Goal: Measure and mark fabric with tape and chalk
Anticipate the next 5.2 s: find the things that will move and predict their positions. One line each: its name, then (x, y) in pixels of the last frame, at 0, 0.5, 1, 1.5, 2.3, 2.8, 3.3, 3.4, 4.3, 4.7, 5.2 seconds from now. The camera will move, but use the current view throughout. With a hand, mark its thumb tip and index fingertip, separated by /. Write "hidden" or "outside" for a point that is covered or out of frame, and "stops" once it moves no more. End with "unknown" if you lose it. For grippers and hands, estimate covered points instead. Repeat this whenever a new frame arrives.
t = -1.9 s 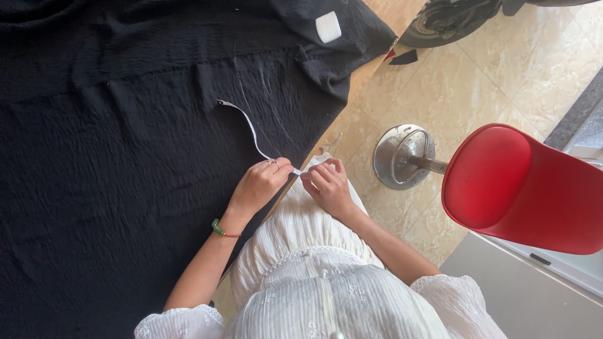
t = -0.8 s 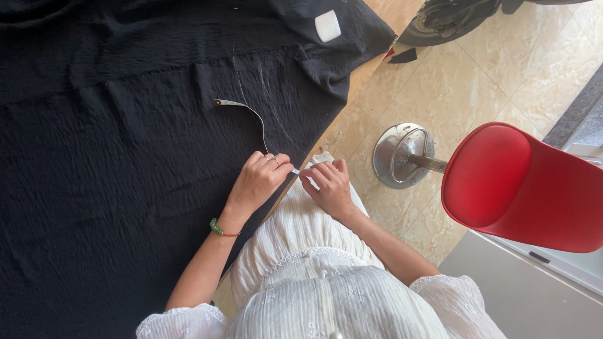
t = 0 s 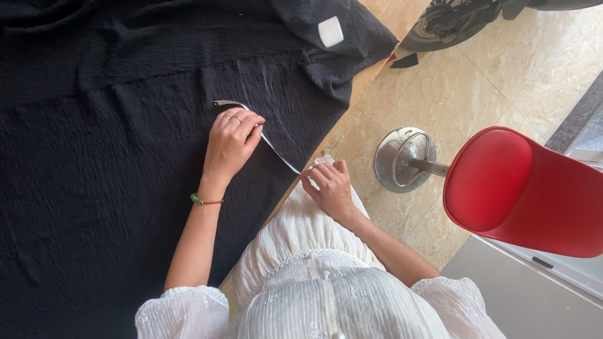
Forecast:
white measuring tape: (266, 140) (263, 136) (263, 136) (261, 131) stops
left hand: (260, 125)/(262, 122) (257, 120)/(262, 108) (255, 109)/(258, 99) (246, 93)/(234, 67) (244, 94)/(227, 67) (242, 94)/(224, 69) (245, 93)/(227, 68) (245, 92)/(228, 66) (245, 93)/(223, 65) stops

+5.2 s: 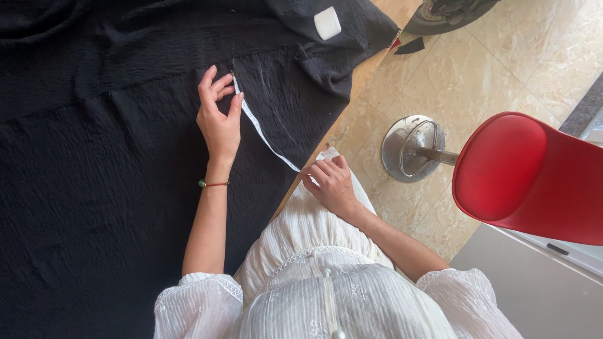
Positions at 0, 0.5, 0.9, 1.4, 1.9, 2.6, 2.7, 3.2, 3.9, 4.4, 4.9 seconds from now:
white measuring tape: (259, 130) (259, 130) (259, 130) (266, 138) (233, 219) (220, 225) (228, 221) (232, 214) stops
white tailor's chalk: (327, 24) (327, 24) (327, 24) (327, 24) (327, 24) (337, 11) (337, 18) (293, 157) (292, 176) (281, 136) (297, 173)
left hand: (240, 93)/(214, 67) (239, 94)/(212, 68) (238, 94)/(211, 69) (259, 149)/(243, 131) (240, 253)/(263, 247) (266, 225)/(266, 206) (271, 218)/(275, 199) (276, 209)/(284, 193) (276, 207)/(287, 189) stops
right hand: (303, 172)/(305, 173) (303, 172)/(304, 173) (303, 172)/(304, 173) (293, 190)/(292, 191) (306, 77)/(309, 76) (336, 12)/(338, 2) (337, 17)/(344, 13) (289, 161)/(279, 155) (296, 184)/(290, 181) (281, 148)/(283, 138) (291, 185)/(283, 174)

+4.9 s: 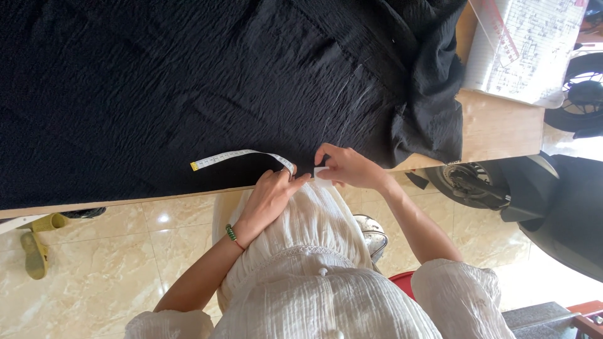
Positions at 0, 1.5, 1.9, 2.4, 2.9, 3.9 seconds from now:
white measuring tape: (256, 152) (258, 140) (268, 119) (272, 100) (281, 98) (295, 75)
white tailor's chalk: (321, 174) (340, 107) (324, 137) (329, 124) (350, 90) (344, 97)
left hand: (290, 179)/(310, 177) (293, 165)/(305, 164) (296, 139)/(313, 136) (299, 123)/(315, 120) (299, 121)/(318, 119) (318, 98)/(335, 95)
right hand: (317, 176)/(317, 164) (338, 104)/(346, 93) (324, 136)/(325, 125) (327, 122)/(333, 110) (353, 83)/(363, 77) (344, 90)/(354, 83)

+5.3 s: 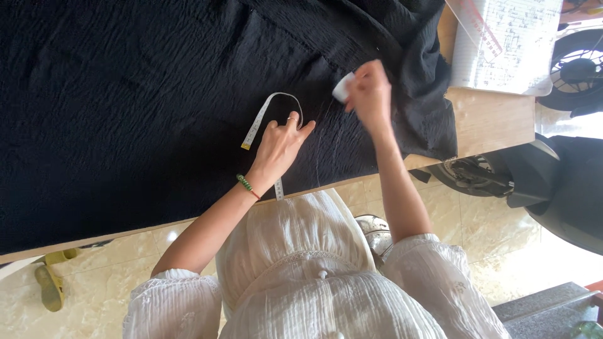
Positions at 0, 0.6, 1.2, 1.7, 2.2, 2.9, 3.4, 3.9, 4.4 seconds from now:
white measuring tape: (281, 93) (289, 123) (302, 111) (312, 123) (306, 124) (296, 123) (304, 132) (305, 135) (306, 138)
white tailor's chalk: (344, 89) (390, 75) stops
left hand: (291, 129)/(311, 123) (306, 160)/(322, 135) (307, 130)/(320, 118) (313, 176)/(317, 173) (325, 169)/(324, 169) (317, 165)/(317, 166) (322, 167)/(322, 171) (318, 168)/(318, 172) (318, 171)/(319, 175)
right hand: (350, 80)/(357, 79) (335, 147)/(343, 137) (321, 199)/(320, 200) (320, 197)/(322, 197) (323, 193)/(332, 188) (329, 198)/(331, 194) (320, 192)/(327, 186) (320, 198)/(322, 195) (320, 199)/(320, 199)

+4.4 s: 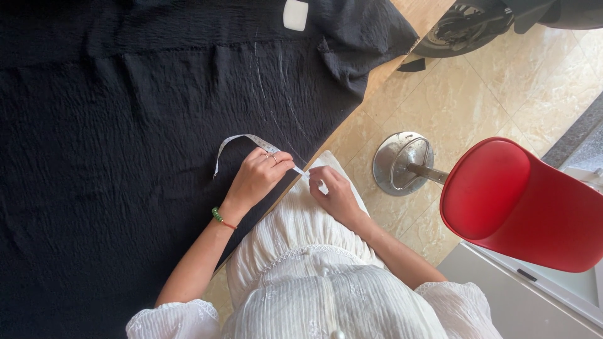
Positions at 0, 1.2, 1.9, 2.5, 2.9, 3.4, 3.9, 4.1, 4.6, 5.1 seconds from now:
white measuring tape: (258, 141) (259, 141) (257, 142) (257, 141) (271, 146) (263, 133) (265, 134) (265, 133) (264, 130) (268, 126)
left hand: (289, 163)/(292, 166) (291, 164)/(293, 167) (291, 165)/(293, 168) (283, 160)/(286, 162) (263, 137)/(268, 141) (260, 121)/(241, 110) (262, 120)/(250, 101) (260, 116)/(246, 94) (257, 112)/(236, 78) (270, 139)/(247, 105)

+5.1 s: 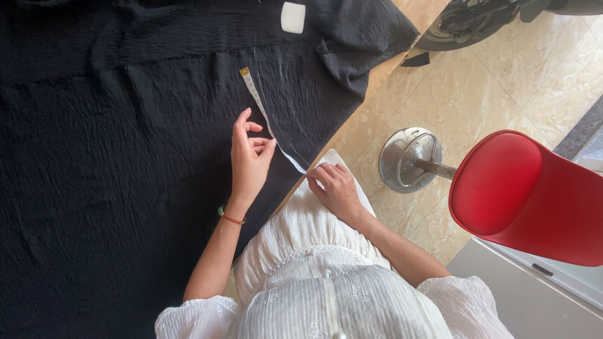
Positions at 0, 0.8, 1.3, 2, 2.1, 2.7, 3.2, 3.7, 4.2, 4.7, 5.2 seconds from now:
left hand: (272, 142)/(248, 110) (271, 134)/(246, 102) (273, 133)/(248, 103) (273, 133)/(249, 102) (272, 132)/(247, 100) (260, 117)/(239, 84) (262, 114)/(240, 82) (262, 113)/(241, 83) (264, 113)/(242, 82) (292, 166)/(293, 165) (293, 166)/(290, 167)

